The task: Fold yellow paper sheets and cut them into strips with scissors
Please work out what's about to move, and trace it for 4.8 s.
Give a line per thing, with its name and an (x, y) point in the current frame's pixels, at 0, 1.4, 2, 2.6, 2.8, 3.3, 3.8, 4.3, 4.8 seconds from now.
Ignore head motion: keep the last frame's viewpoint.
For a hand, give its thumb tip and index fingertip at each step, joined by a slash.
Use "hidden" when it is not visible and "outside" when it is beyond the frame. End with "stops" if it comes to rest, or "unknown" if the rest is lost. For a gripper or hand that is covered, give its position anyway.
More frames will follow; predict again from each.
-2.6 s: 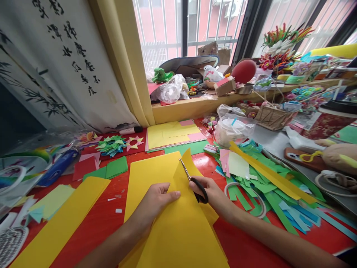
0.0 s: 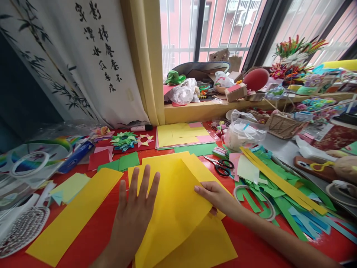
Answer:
yellow paper sheet: (173, 208) (162, 198) (160, 179) (158, 179) (158, 179) (157, 173) (179, 191) stops
left hand: (143, 199)/(162, 177) (156, 181)/(163, 181) (149, 181)/(145, 174) (139, 188)/(135, 171) (139, 188)/(133, 170) (138, 173)/(137, 169) unknown
right hand: (192, 187)/(201, 200) (192, 186)/(197, 194) (183, 165)/(190, 168) (174, 161)/(175, 153) (173, 161)/(174, 149) (173, 157)/(173, 153) (205, 173)/(206, 172) (208, 169)/(207, 171) (212, 169)/(212, 174)

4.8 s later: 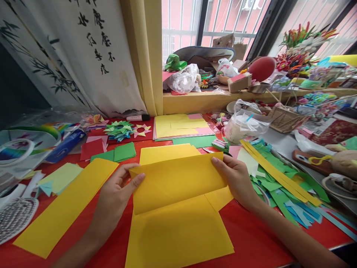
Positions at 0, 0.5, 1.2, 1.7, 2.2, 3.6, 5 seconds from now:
yellow paper sheet: (178, 182) (179, 183) (179, 184) (179, 184) (179, 183) (179, 184) (175, 189)
left hand: (144, 175)/(140, 168) (145, 175)/(141, 172) (143, 177)/(141, 173) (144, 176)/(142, 174) (144, 176)/(141, 174) (141, 174)/(140, 173) (145, 180)/(146, 180)
right hand: (214, 160)/(213, 166) (216, 160)/(215, 166) (216, 161)/(215, 169) (216, 161)/(215, 168) (216, 162)/(215, 168) (216, 162)/(217, 169) (198, 169)/(205, 176)

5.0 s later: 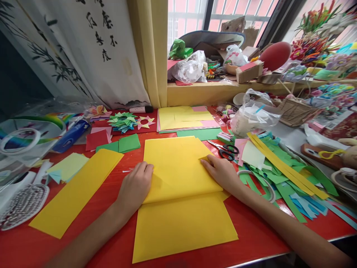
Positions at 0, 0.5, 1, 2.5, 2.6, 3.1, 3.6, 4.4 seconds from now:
left hand: (150, 171)/(151, 170) (152, 173)/(163, 166) (162, 185)/(166, 171) (167, 198)/(165, 170) (167, 198)/(165, 170) (174, 199)/(173, 175) (206, 223)/(206, 197) (156, 217)/(147, 213)
right hand: (203, 161)/(210, 168) (203, 161)/(208, 166) (203, 161)/(208, 166) (187, 234)/(179, 201) (194, 231)/(185, 200) (222, 220)/(212, 195) (223, 217)/(219, 189) (229, 208)/(221, 190)

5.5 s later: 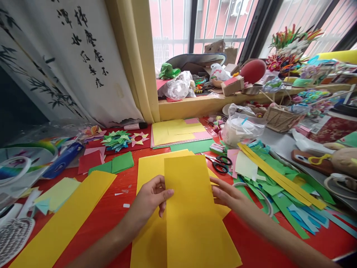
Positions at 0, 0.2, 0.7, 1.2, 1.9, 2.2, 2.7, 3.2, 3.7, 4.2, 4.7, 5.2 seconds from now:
yellow paper sheet: (191, 212) (186, 218) (184, 232) (188, 237) (187, 234) (187, 229) (185, 227) (185, 230) (187, 233) (188, 233) (191, 233) (197, 235)
left hand: (175, 189)/(174, 188) (170, 195)/(168, 194) (160, 194)/(155, 201) (162, 197)/(159, 205) (165, 195)/(160, 205) (163, 193)/(156, 204) (162, 194)/(153, 205) (162, 196)/(154, 208) (163, 196)/(155, 208) (163, 198)/(155, 209) (188, 181)/(184, 185) (191, 180)/(188, 185)
right hand: (213, 188)/(203, 179) (190, 180)/(184, 185) (181, 197)/(177, 198) (185, 193)/(177, 195) (184, 190)/(182, 196) (186, 190)/(184, 197) (184, 190)/(181, 195) (185, 192)/(180, 196) (190, 184)/(182, 187) (190, 184)/(182, 187) (189, 186)/(187, 195) (188, 188)/(184, 196)

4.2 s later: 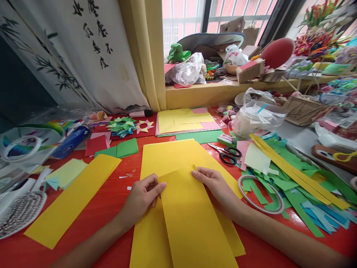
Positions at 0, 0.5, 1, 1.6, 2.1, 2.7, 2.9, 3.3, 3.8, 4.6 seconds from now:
yellow paper sheet: (190, 219) (194, 219) (200, 221) (180, 208) (193, 225) (194, 229) (194, 229) (190, 218) (190, 215) (164, 182)
left hand: (166, 184)/(157, 194) (192, 169)/(188, 172) (195, 168)/(192, 173) (175, 149)/(170, 153) (196, 167)/(192, 172) (195, 164)/(192, 169) (194, 163)/(193, 169) (183, 152)/(182, 156) (182, 150)/(181, 153) (147, 129)/(147, 132)
right hand: (195, 172)/(186, 174) (194, 173)/(190, 183) (192, 175)/(187, 183) (188, 180)/(188, 188) (196, 171)/(191, 184) (196, 173)/(192, 187) (195, 173)/(193, 186) (194, 176)/(188, 189) (195, 174)/(190, 187) (190, 184)/(202, 199)

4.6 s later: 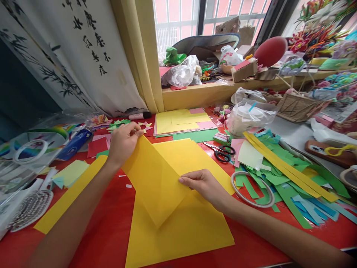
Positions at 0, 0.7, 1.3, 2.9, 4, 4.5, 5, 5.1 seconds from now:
yellow paper sheet: (157, 179) (129, 126) (192, 219) (192, 219) (152, 165) (154, 175) (157, 193) (167, 212)
left hand: (142, 130)/(142, 133) (160, 150)/(156, 148) (192, 170)/(192, 168) (181, 163)/(183, 166) unknown
right hand: (181, 179)/(193, 194) (190, 161)/(179, 168) (186, 176)/(186, 181) (188, 168)/(187, 173) (186, 172)/(185, 175) (190, 164)/(188, 168) (199, 151)/(191, 157) (196, 152)/(186, 160)

